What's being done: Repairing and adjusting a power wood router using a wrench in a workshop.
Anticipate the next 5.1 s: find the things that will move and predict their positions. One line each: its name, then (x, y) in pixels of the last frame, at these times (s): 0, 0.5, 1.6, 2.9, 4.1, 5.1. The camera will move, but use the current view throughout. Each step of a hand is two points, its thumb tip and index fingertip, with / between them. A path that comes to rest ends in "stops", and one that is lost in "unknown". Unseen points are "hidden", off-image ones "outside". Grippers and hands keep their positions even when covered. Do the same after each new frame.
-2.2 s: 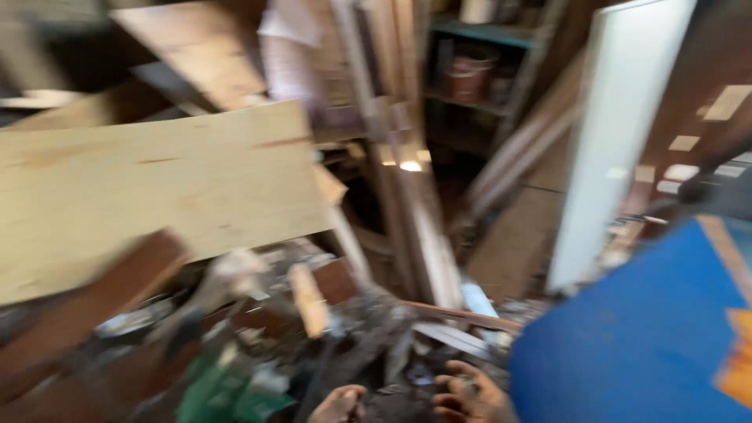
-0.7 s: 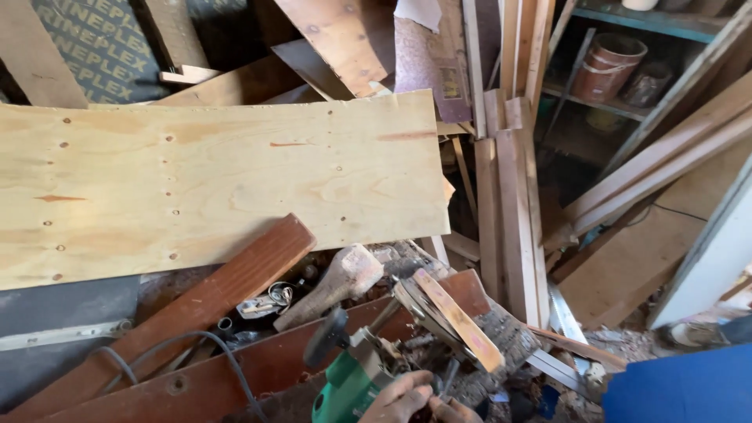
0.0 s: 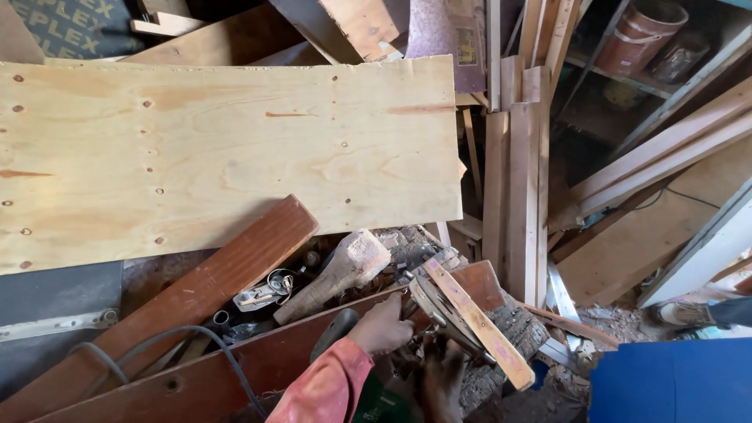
left hand: (407, 326)/(401, 313) (414, 327)/(405, 333) (431, 325)/(419, 335) (425, 321)/(425, 329) (428, 324)/(424, 326) (438, 335)/(429, 321)
right hand: (429, 340)/(428, 339) (434, 339)/(428, 336) (455, 355)/(436, 343) (439, 341)/(441, 330) (447, 339)/(441, 330) (460, 330)/(460, 326)

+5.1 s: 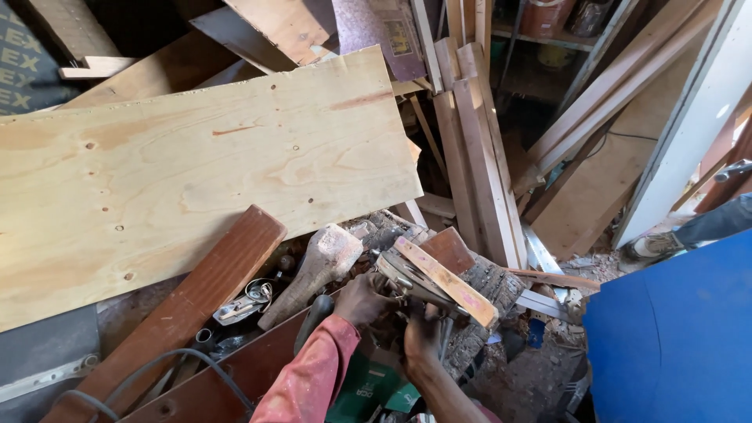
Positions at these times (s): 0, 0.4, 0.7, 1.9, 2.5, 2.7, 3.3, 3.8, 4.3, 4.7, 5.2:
green plunge router with wooden fence: (390, 344) (391, 342) (390, 343) (392, 340) (392, 342) (394, 339) (403, 316) (406, 322) (403, 334) (403, 343) (406, 350)
left hand: (398, 302)/(390, 293) (394, 310)/(394, 306) (392, 313)/(394, 307) (395, 309)/(395, 302) (394, 308)/(394, 301) (399, 300)/(396, 298) (391, 289)/(401, 282) (399, 288)/(404, 282) (395, 289)/(401, 286) stops
right hand: (414, 292)/(418, 290) (411, 294)/(417, 289) (407, 297)/(418, 285) (412, 299)/(407, 296) (413, 301)/(412, 293) (421, 300)/(428, 289) (405, 306)/(402, 300) (411, 313)/(404, 295) (418, 332)/(399, 305) (422, 334)/(417, 298) (416, 315)/(413, 299)

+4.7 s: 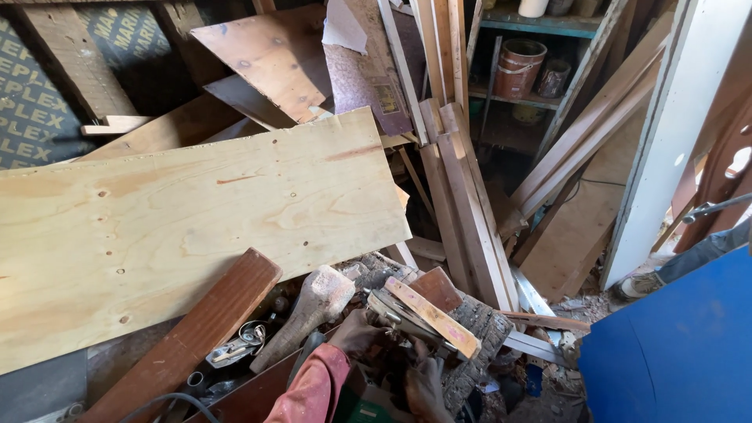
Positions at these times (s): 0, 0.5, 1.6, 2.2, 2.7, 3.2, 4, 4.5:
green plunge router with wooden fence: (385, 371) (388, 374) (384, 363) (389, 354) (377, 381) stops
left hand: (387, 331)/(386, 330) (382, 331)/(386, 329) (381, 321)/(385, 311) (393, 315)/(391, 323) (370, 338)/(370, 326) (413, 421)/outside outside outside
right hand: (408, 370)/(404, 336) (401, 351)/(399, 336) (405, 361)/(406, 349) unknown

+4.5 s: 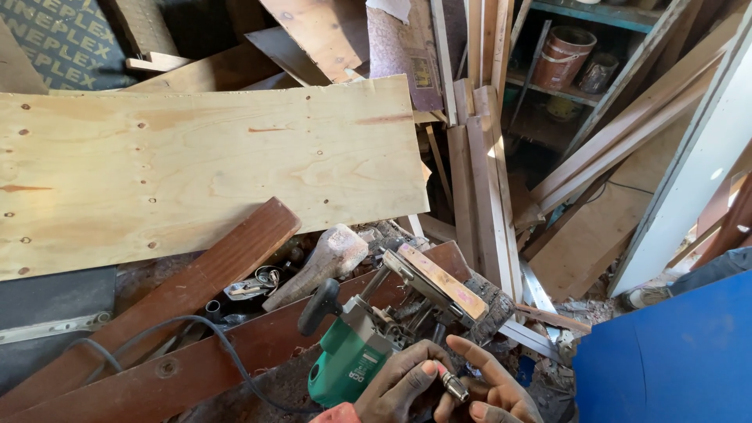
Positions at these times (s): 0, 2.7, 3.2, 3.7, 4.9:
small metal router collet: (454, 385) hidden hidden (419, 383) (313, 394)
left hand: (431, 361)/(448, 376) outside outside outside (250, 357)/(270, 340)

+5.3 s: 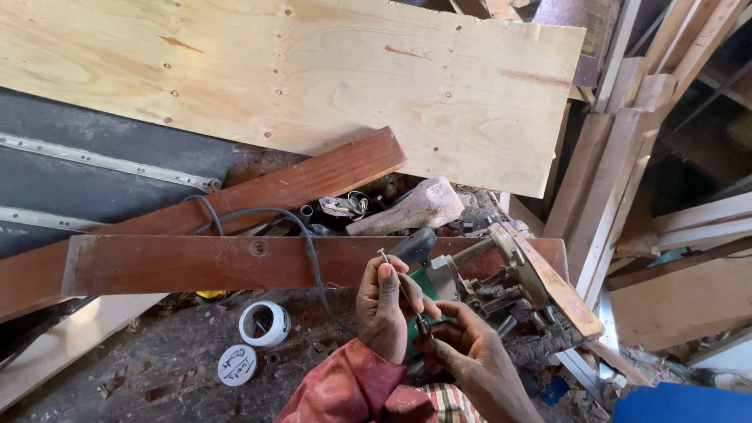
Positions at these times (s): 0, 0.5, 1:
long steel nail: (399, 282) (386, 278) (334, 261)
left hand: (382, 269)/(404, 269) (369, 269)/(392, 265) (328, 273)/(354, 294)
right hand: (427, 340)/(424, 309) (421, 341)/(419, 301) (390, 331)/(400, 276)

